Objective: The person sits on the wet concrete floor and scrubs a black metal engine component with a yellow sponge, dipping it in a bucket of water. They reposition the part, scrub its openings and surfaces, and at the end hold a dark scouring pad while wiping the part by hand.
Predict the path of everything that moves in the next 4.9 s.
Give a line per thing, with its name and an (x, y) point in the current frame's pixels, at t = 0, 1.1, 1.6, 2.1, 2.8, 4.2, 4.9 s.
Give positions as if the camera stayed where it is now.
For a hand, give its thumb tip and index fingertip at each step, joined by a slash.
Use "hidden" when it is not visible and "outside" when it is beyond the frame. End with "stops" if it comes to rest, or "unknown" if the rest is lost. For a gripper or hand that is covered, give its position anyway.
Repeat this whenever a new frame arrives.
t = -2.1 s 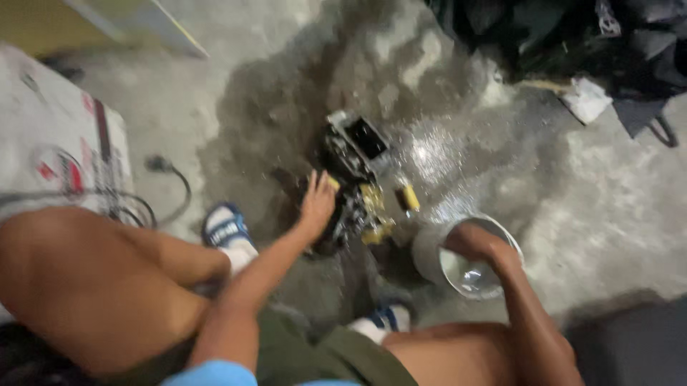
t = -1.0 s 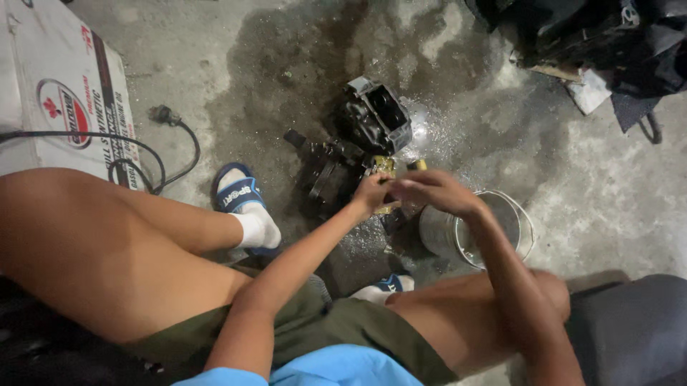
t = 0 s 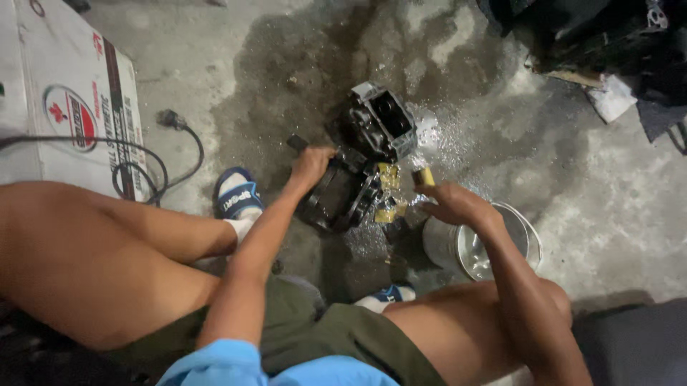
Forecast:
left hand: (331, 144)/(339, 142) (339, 192)/(329, 152) (333, 201)/(330, 149) (334, 194)/(328, 155) (340, 201)/(339, 161) (345, 191)/(330, 152) (352, 192)/(329, 157)
right hand: (421, 207)/(416, 191) (437, 215)/(450, 217) (453, 229)/(462, 230) (482, 221)/(485, 222) (474, 213)/(467, 216) (407, 215)/(405, 186) (396, 197)/(395, 183)

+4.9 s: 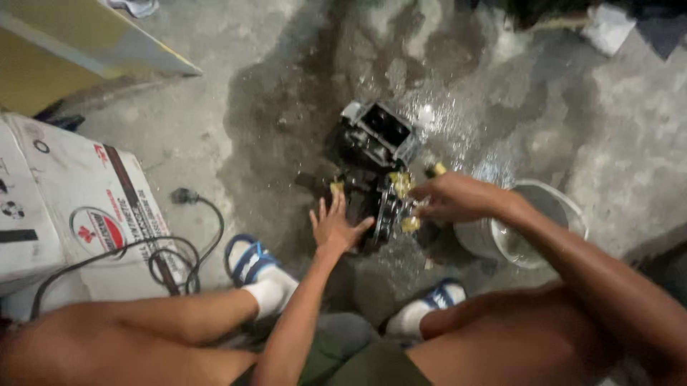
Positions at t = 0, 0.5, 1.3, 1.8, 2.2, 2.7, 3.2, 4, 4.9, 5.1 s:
small yellow and dark scouring pad: (337, 189) (341, 180) (351, 208) (345, 211) (381, 203) (359, 204) (337, 205) (337, 205) hidden hidden
left hand: (370, 213)/(338, 185) (371, 207)/(342, 178) (371, 237)/(354, 210) (346, 209)/(346, 206) (387, 197)/(387, 188) (326, 173)/(325, 169) (345, 209)/(344, 204) (337, 200)/(341, 198) (337, 204)/(336, 203) (337, 205)/(336, 207)
right hand: (416, 214)/(410, 198) (439, 201)/(433, 176) (516, 221)/(524, 220) (501, 233)/(500, 226) (483, 190)/(471, 199) (440, 189)/(432, 191) (457, 212)/(455, 207) (448, 218)/(444, 205) (447, 217)/(446, 204) (447, 228)/(445, 218)

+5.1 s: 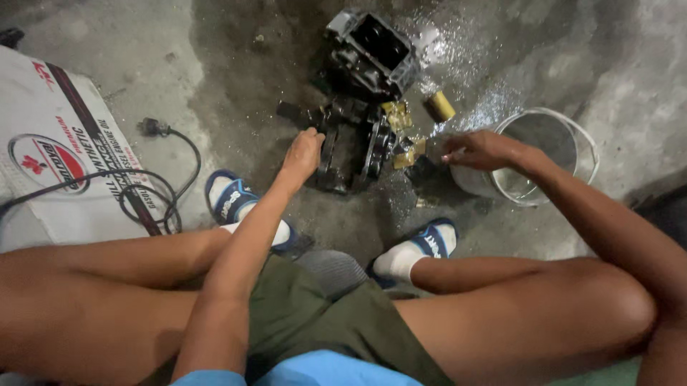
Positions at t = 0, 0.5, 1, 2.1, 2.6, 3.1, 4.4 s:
left hand: (324, 138)/(323, 140) (312, 132)/(312, 134) (316, 141)/(326, 114) (325, 113)/(330, 91) (325, 109)/(326, 92) (323, 104)/(327, 92) (375, 156)/(384, 137)
right hand: (443, 162)/(442, 153) (451, 153)/(447, 140) (459, 150)/(457, 134) (429, 160)/(430, 154) (486, 120)/(495, 134) (508, 109)/(497, 121) (429, 156)/(428, 139)

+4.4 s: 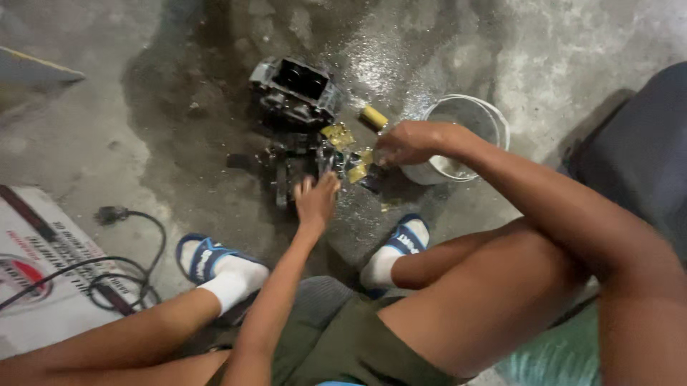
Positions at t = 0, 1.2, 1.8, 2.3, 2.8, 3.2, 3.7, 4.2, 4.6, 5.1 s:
small yellow and dark scouring pad: hidden hidden (319, 145) (314, 153) (281, 136) (280, 146) (277, 149) (274, 171) (272, 190) (281, 185)
left hand: (333, 183)/(335, 164) (334, 158)/(322, 146) (328, 154)/(316, 133) (310, 150)/(310, 148) (284, 159)/(284, 132) (281, 168)/(280, 147) (279, 173)/(278, 145) (275, 168)/(273, 153) (276, 186)/(275, 180) (281, 176)/(277, 171)
right hand: (373, 168)/(368, 154) (377, 173)/(367, 157) (375, 169)/(367, 154) (369, 165)/(358, 145) (374, 169)/(365, 150) (378, 166)/(375, 151) (381, 167)/(379, 150) (397, 170)/(392, 149) (407, 189)/(403, 175) (285, 162)/(328, 135)

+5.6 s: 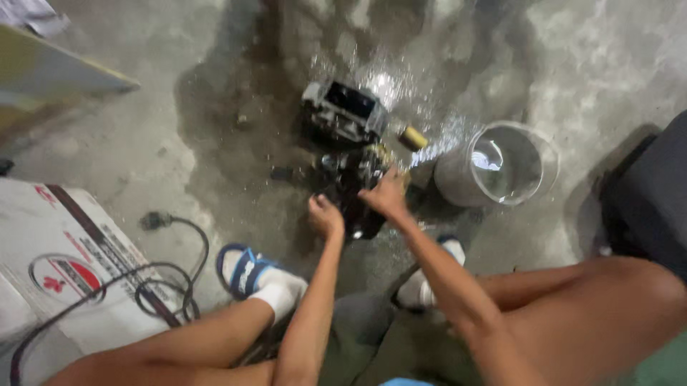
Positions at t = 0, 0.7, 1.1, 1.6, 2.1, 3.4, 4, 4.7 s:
black metal engine component: (352, 191) (350, 190) (359, 188) (352, 180) (375, 181) (364, 178) stops
small yellow and dark scouring pad: (320, 200) (297, 207) (324, 175) (322, 195) (357, 158) (396, 205) (380, 201) (384, 205)
left hand: (318, 181)/(309, 182) (296, 188)/(296, 188) (330, 168)/(330, 157) (331, 180)/(328, 174) (369, 153)/(353, 140) (357, 185)/(360, 154) stops
right hand: (348, 184)/(394, 143) (335, 199)/(376, 156) (335, 196)/(365, 150) (352, 174)/(325, 133) (365, 161)/(357, 139) (402, 219)/(404, 209) (384, 216)/(381, 207) (388, 222)/(386, 207)

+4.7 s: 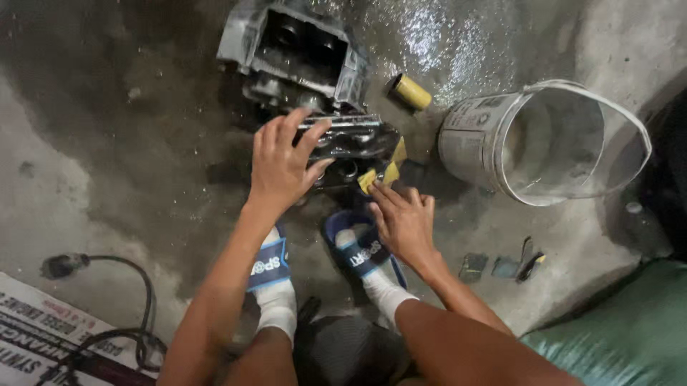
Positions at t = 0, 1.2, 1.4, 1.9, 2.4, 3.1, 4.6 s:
small yellow and dark scouring pad: (368, 181) (382, 193) (384, 185) (381, 184) (384, 181) (368, 188) (370, 190)
right hand: (374, 204)/(371, 184) (387, 202)/(383, 186) (391, 195)/(387, 183) (376, 197)/(372, 188) (379, 195)/(379, 186) (376, 191)/(381, 190) (380, 193)/(385, 192)

